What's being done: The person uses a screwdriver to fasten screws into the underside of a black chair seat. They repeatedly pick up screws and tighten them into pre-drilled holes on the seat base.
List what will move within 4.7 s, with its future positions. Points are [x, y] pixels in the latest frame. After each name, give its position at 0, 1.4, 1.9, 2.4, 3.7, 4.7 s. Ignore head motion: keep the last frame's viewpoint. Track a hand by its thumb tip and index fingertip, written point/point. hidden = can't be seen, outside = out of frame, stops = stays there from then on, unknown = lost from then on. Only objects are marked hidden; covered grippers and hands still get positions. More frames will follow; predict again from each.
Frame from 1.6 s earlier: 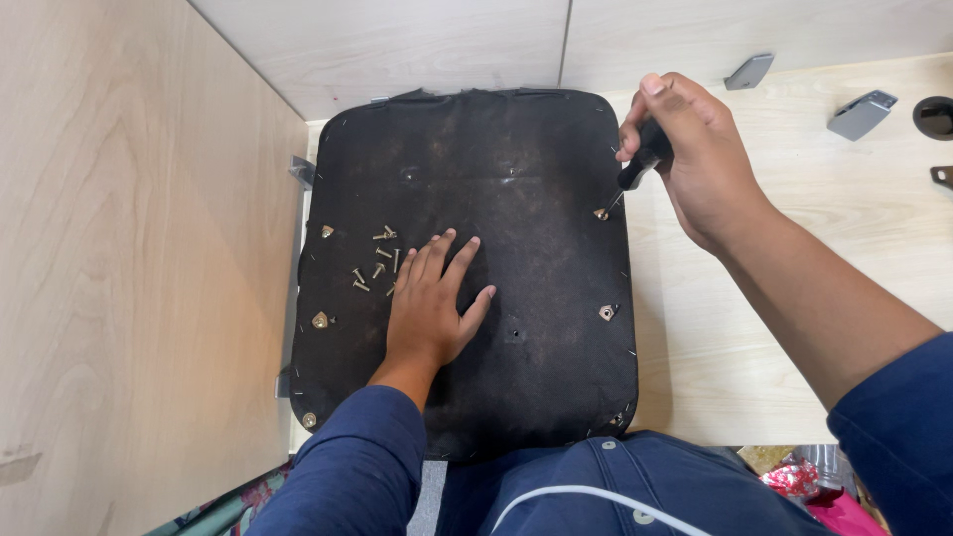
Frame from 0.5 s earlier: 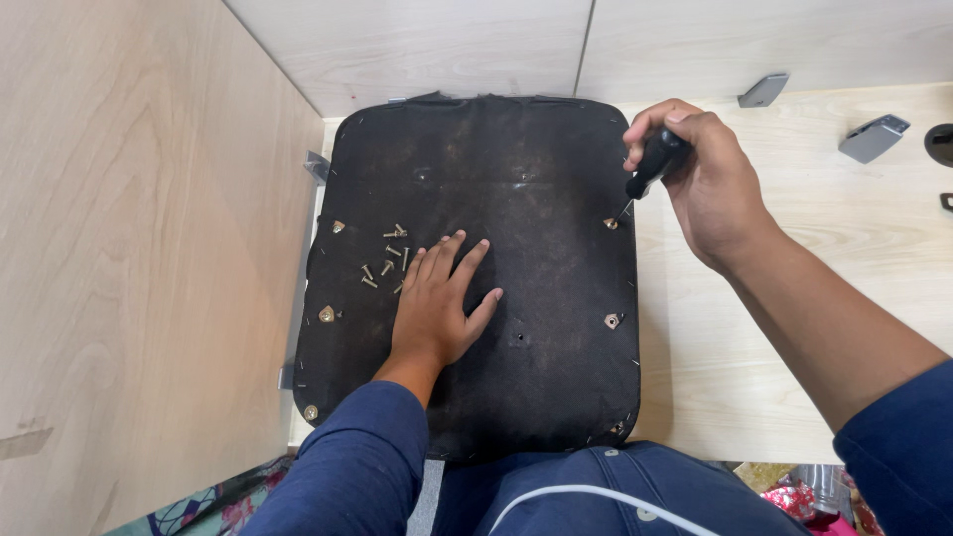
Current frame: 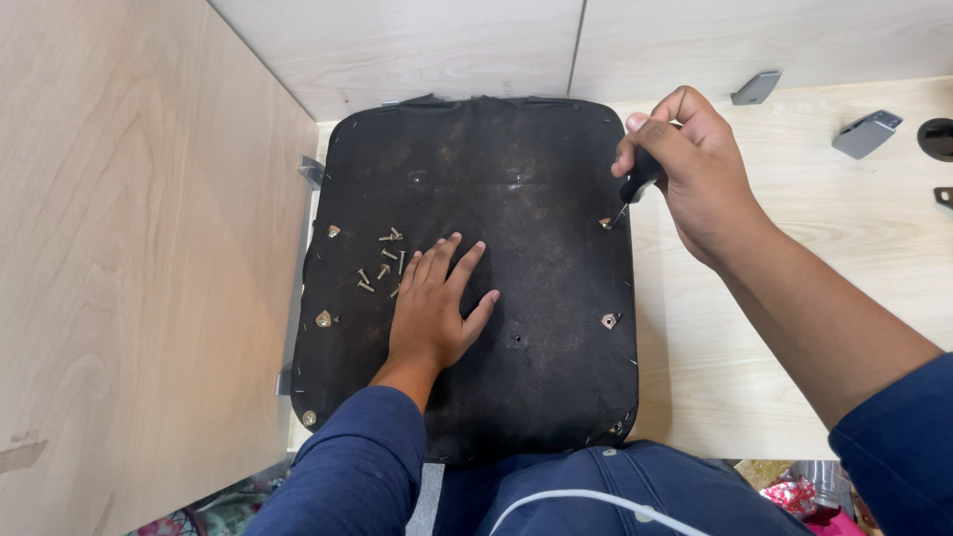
right hand: [635, 114]/[651, 130] [633, 118]/[640, 138] [676, 105]/[642, 121] [643, 117]/[664, 127] [639, 107]/[634, 116] [637, 169]/[680, 139]

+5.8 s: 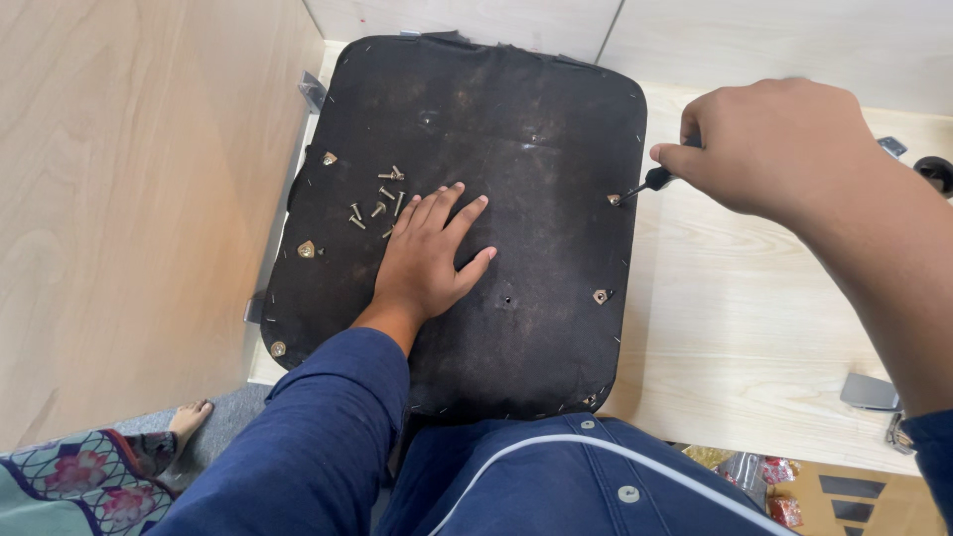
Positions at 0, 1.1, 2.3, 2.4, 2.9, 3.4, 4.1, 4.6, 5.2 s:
right hand: [670, 159]/[708, 154] [700, 178]/[729, 140] [671, 177]/[708, 159] [673, 176]/[711, 161] [661, 177]/[702, 174] [655, 170]/[687, 154] [669, 166]/[723, 163] [654, 167]/[702, 147] [677, 194]/[710, 181]

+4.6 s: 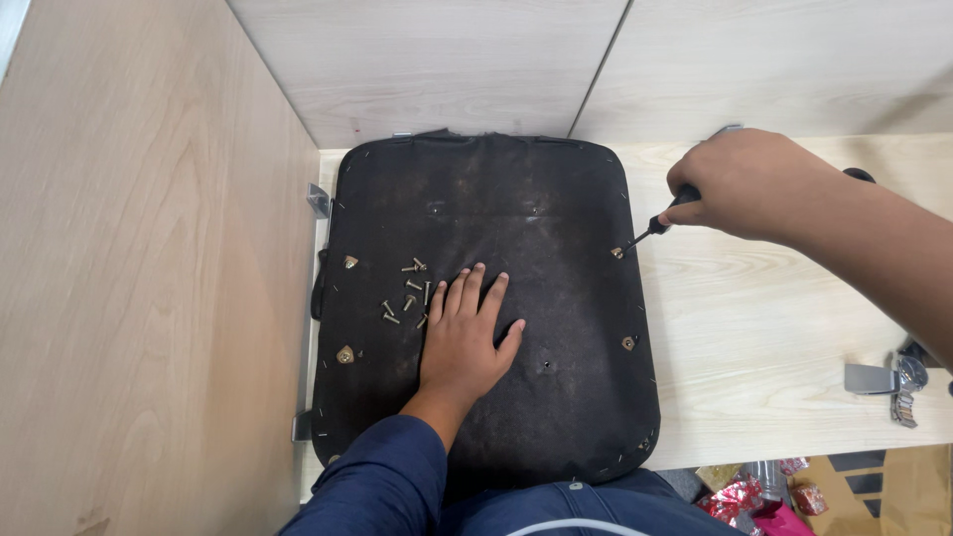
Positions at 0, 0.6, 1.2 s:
right hand: [664, 226]/[698, 204] [688, 246]/[711, 230] [698, 220]/[703, 207]

